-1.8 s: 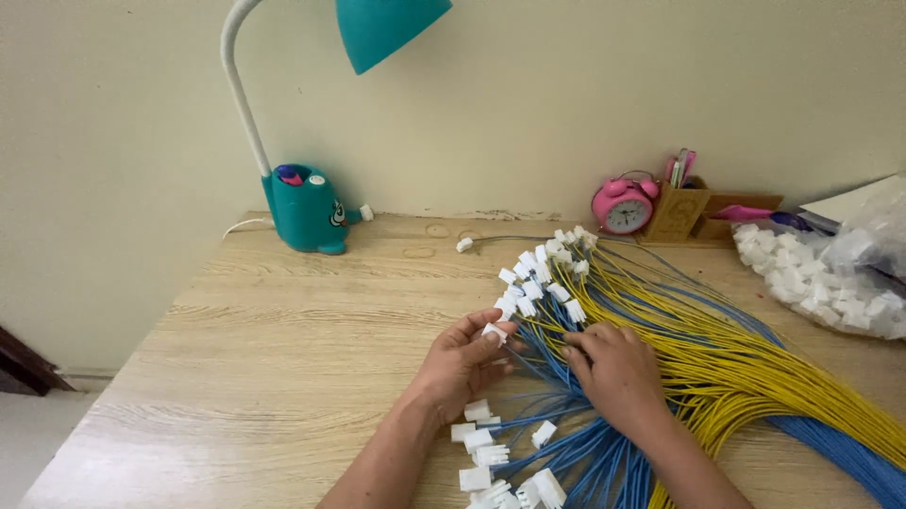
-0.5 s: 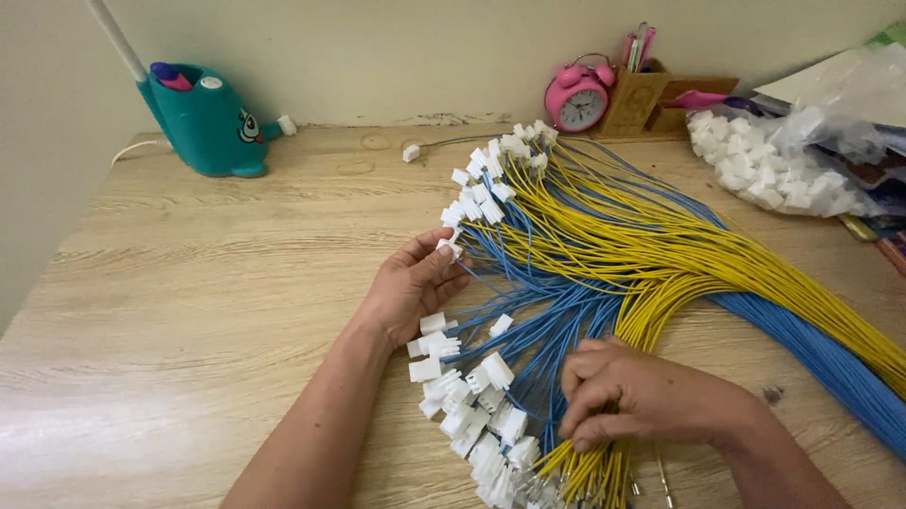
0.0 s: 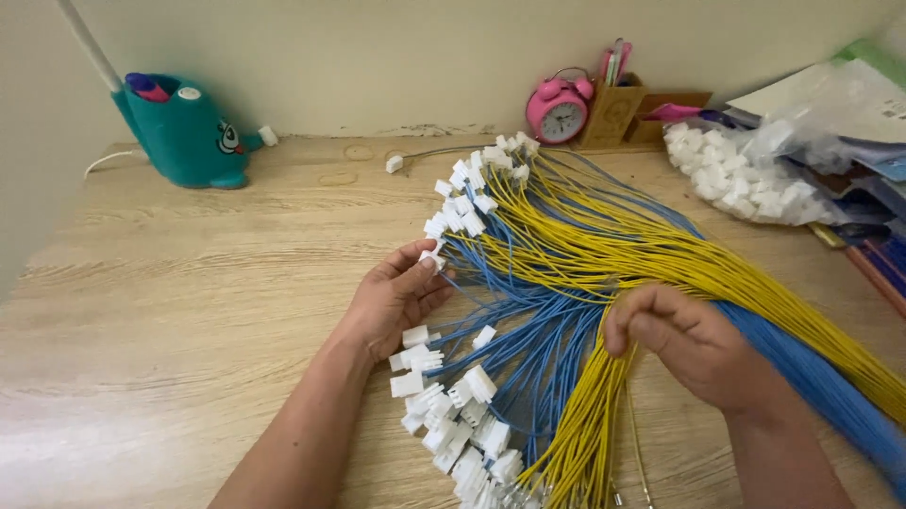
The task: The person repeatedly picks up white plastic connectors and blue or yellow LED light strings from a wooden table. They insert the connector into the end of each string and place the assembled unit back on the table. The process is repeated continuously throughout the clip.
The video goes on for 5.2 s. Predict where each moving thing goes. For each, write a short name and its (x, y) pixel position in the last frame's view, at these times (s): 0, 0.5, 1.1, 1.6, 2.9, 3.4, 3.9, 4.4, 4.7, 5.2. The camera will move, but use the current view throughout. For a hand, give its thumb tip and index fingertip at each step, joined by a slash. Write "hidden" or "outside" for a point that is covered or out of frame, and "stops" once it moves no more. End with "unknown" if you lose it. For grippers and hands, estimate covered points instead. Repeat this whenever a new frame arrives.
yellow wire with metal terminal: (610, 308) (691, 234) (704, 242) (478, 261) (477, 268) (478, 270) (471, 269) stops
right hand: (635, 320)/(614, 337) (694, 255)/(684, 261) (715, 242)/(706, 258) (487, 264)/(489, 272) (490, 272)/(490, 273) (490, 277)/(491, 277) (479, 276)/(482, 269) stops

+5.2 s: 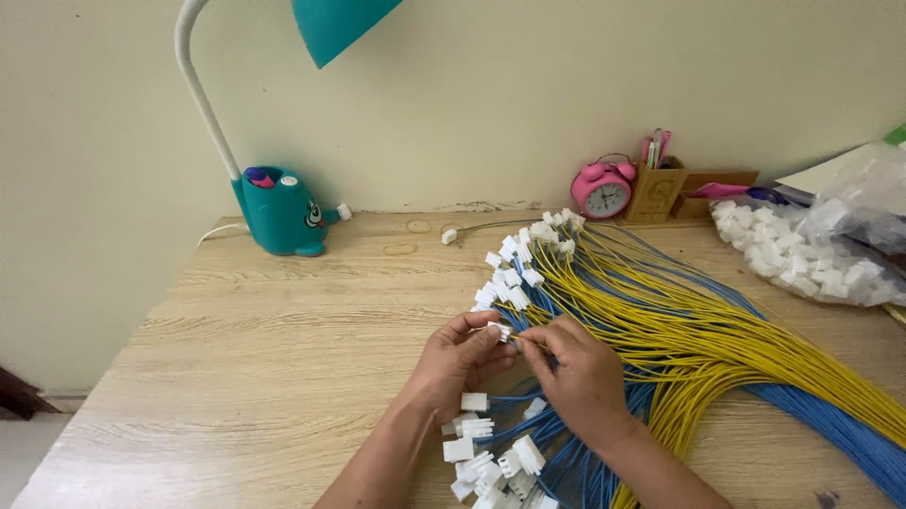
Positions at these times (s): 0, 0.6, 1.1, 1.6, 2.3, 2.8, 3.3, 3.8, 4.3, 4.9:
white connector on blue wire: (500, 332) (482, 324) (489, 331) (477, 338) stops
white connector on blue wire: (534, 409) (534, 409) (534, 409) (534, 408) (537, 413) (546, 362) (562, 350) (531, 399) (521, 389) (509, 376)
small bunch of blue wires with connectors: hidden hidden (468, 423) (468, 423) (468, 423) (503, 380) (503, 378) (499, 373) (474, 415) (465, 414)
left hand: (499, 332)/(497, 318) (472, 324)/(472, 307) (480, 322)/(482, 316) (491, 330)/(496, 323) (502, 348)/(504, 340) (517, 406)/(508, 377) (513, 393)/(509, 384) (528, 382)/(512, 396) (499, 378)/(484, 381) (508, 358)/(523, 373)
right hand: (521, 343)/(524, 335) (592, 368)/(584, 371) (570, 400)/(564, 394) (546, 418)/(532, 394) (541, 421)/(533, 404) (559, 363)/(547, 366) (572, 352)/(557, 357) (537, 409)/(540, 401) (524, 395)/(553, 396) (536, 392)/(529, 368)

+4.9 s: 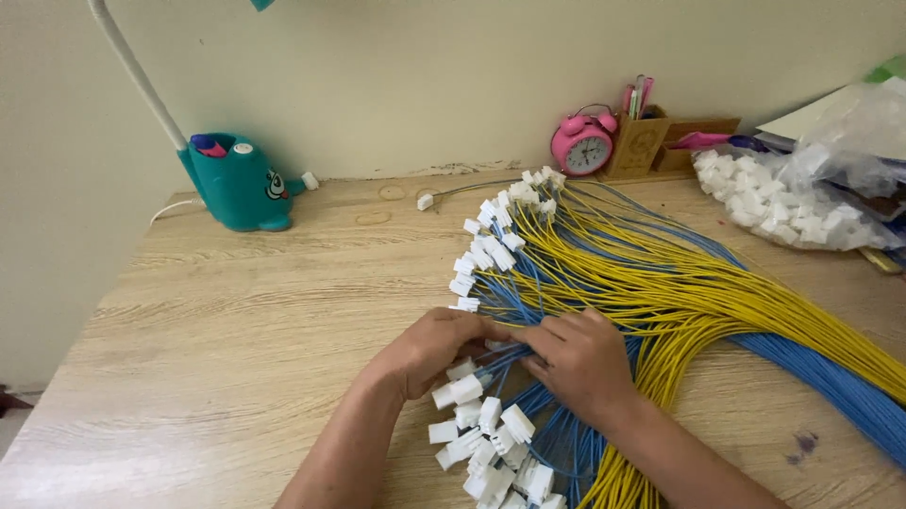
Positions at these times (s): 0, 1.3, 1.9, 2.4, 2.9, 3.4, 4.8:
white connector on blue wire: (495, 344) (468, 297) (474, 300) stops
yellow wire with metal terminal: hidden hidden hidden hidden (633, 405) (630, 344) (512, 304)
left hand: (494, 325)/(510, 340) (462, 299)/(469, 293) stops
right hand: (523, 357)/(516, 334) (552, 356)/(526, 319) (632, 447)/(620, 439) (645, 400)/(632, 391) (640, 414)/(641, 407) (647, 354)/(637, 349) (520, 304)/(523, 320)

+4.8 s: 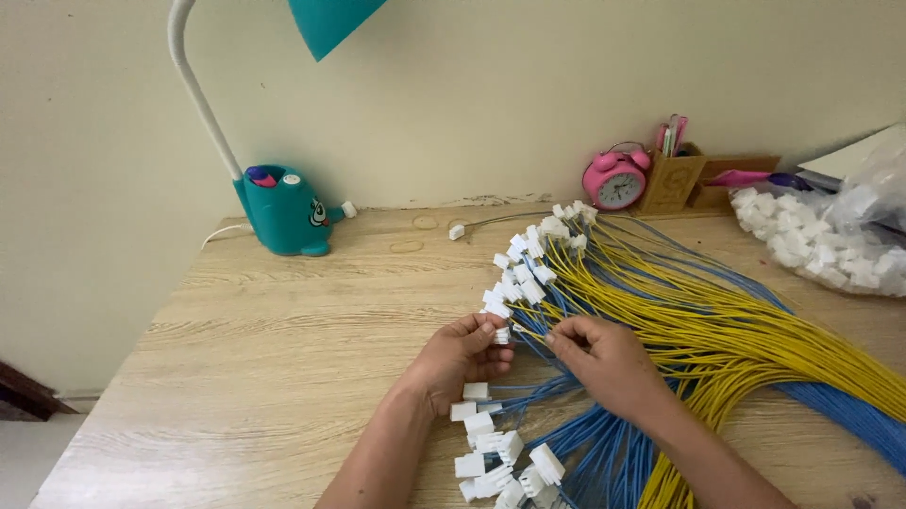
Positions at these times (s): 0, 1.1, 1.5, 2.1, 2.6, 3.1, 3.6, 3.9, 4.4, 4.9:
white connector on blue wire: (476, 390) (476, 390) (476, 390) (476, 390) (476, 390) (476, 390) (477, 378) (494, 313) (506, 318) (498, 322)
yellow wire with metal terminal: (541, 336) (532, 338) (526, 339) (526, 339) (525, 344) (522, 347) (522, 347) (524, 348) hidden hidden
left hand: (494, 326)/(502, 325) (487, 324)/(500, 325) (491, 326)/(504, 325) (495, 327)/(504, 327) (498, 329)/(507, 332) (495, 327)/(501, 325) (498, 329)/(493, 321) (475, 302)/(487, 305) (504, 324)/(512, 302) (491, 313)/(498, 308)
right hand: (548, 337)/(551, 354) (547, 342)/(545, 345) (536, 339)/(535, 344) (534, 336)/(535, 340) (532, 337)/(534, 345) (539, 384)/(532, 382) (528, 379)/(529, 384) (549, 344)/(542, 339) (553, 340)/(549, 353) (594, 348)/(591, 354)

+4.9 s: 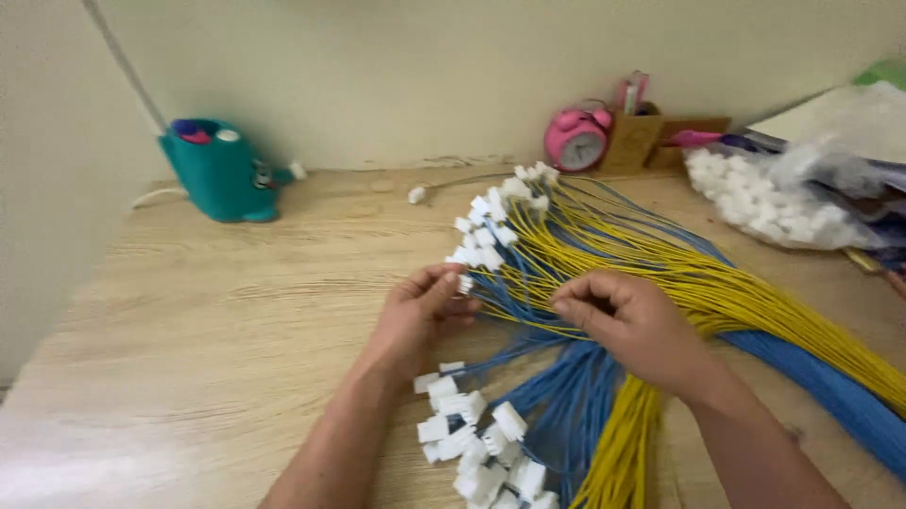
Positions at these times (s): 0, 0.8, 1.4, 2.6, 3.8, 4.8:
yellow wire with metal terminal: hidden (601, 451) (596, 329) (506, 290) (513, 298) (510, 299)
right hand: (558, 305)/(555, 312) (601, 456)/(604, 453) (616, 305)/(604, 316) (533, 296)/(531, 298) (537, 302)/(541, 309) (531, 308)/(534, 315)

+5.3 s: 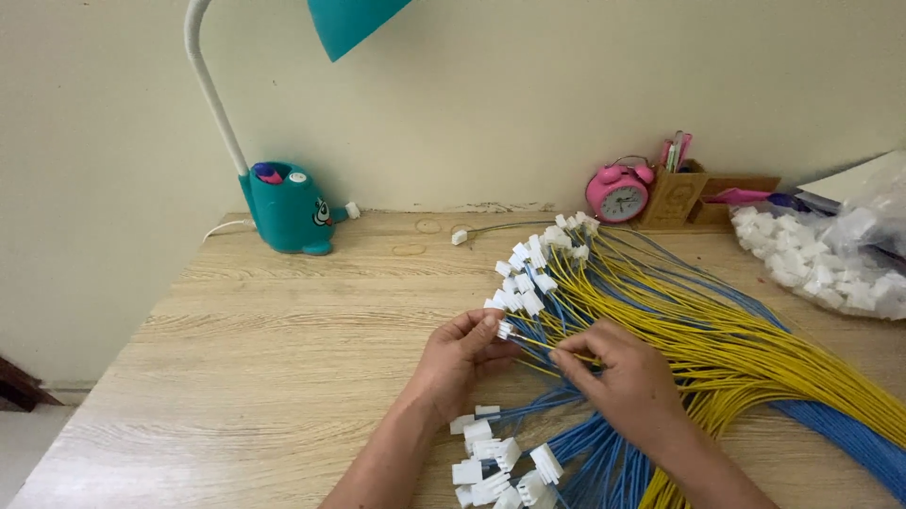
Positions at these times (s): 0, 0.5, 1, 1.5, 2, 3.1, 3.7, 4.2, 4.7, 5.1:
right hand: (557, 356)/(560, 355) (548, 347)/(546, 347) (551, 349)/(551, 355) (550, 348)/(547, 355) (549, 350)/(550, 354) (536, 348)/(542, 357) (540, 346)/(538, 355) stops

